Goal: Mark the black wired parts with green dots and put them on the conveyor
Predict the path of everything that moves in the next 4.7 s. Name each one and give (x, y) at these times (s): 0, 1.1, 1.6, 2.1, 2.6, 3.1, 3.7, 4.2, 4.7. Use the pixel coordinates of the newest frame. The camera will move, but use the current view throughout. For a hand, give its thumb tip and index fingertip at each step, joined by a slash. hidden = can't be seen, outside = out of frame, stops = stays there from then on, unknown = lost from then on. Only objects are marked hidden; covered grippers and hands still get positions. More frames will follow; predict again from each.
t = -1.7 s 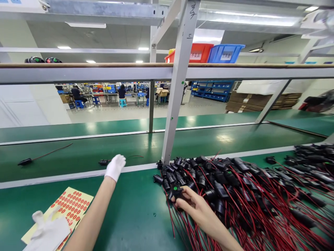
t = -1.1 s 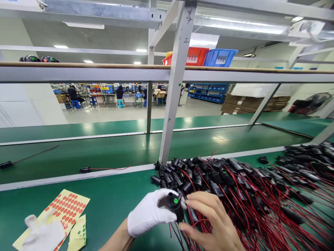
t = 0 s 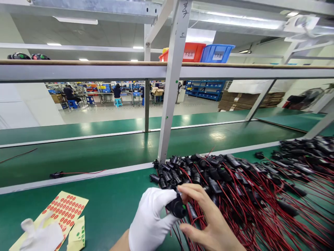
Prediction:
black wired part: (176, 206) (104, 155) (70, 152) stops
black wired part: hidden (170, 191) (174, 196) (178, 212) (187, 219) (146, 166) (123, 156) (117, 160) (117, 160)
black wired part: hidden hidden hidden hidden hidden (181, 195) (181, 195) (180, 188) (180, 192)
left hand: (178, 212)/(179, 195) (116, 150)/(119, 150) (178, 195)/(186, 196) (195, 240)/(188, 211) outside/(182, 226) (140, 157)/(147, 157) (123, 147)/(123, 148) (169, 176)/(172, 181) (171, 183)/(195, 209)
right hand: (180, 219)/(178, 192) (169, 194)/(165, 185) (183, 203)/(166, 185) (191, 213)/(184, 209) (195, 228)/(192, 211) (193, 203)/(190, 192) (186, 199)/(179, 188) (188, 194)/(181, 183) (183, 197)/(176, 183)

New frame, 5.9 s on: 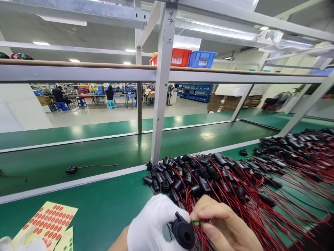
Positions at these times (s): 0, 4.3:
black wired part: (183, 232) (175, 226)
left hand: (191, 249)/(175, 236) (188, 232)/(186, 240)

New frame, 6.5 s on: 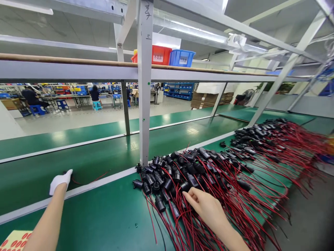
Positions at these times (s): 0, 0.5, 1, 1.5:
black wired part: hidden hidden (190, 168) (168, 192)
right hand: (183, 193)/(190, 204) (194, 181)/(198, 185) (191, 170)/(192, 172) (178, 185)/(185, 199)

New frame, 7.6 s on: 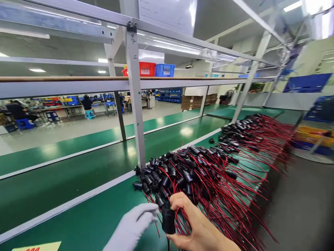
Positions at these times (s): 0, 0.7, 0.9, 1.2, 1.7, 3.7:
black wired part: (168, 218) (167, 203) (162, 204) (160, 206) (164, 205) hidden
left hand: (148, 211)/(153, 210) (161, 198)/(176, 210) unknown
right hand: (176, 228)/(172, 212) (176, 223)/(166, 197) (172, 216)/(164, 201) (165, 212)/(159, 204) (175, 227)/(167, 193) (198, 166)/(195, 161)

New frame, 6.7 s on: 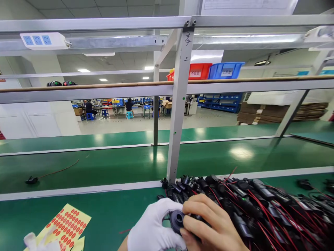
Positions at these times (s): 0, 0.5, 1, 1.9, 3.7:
black wired part: (178, 221) (181, 212) (184, 203) (176, 198) (81, 177)
right hand: (187, 220)/(181, 226) (182, 219)/(171, 206) (175, 223)/(177, 185) (179, 209)/(175, 192) (230, 181)/(232, 177)

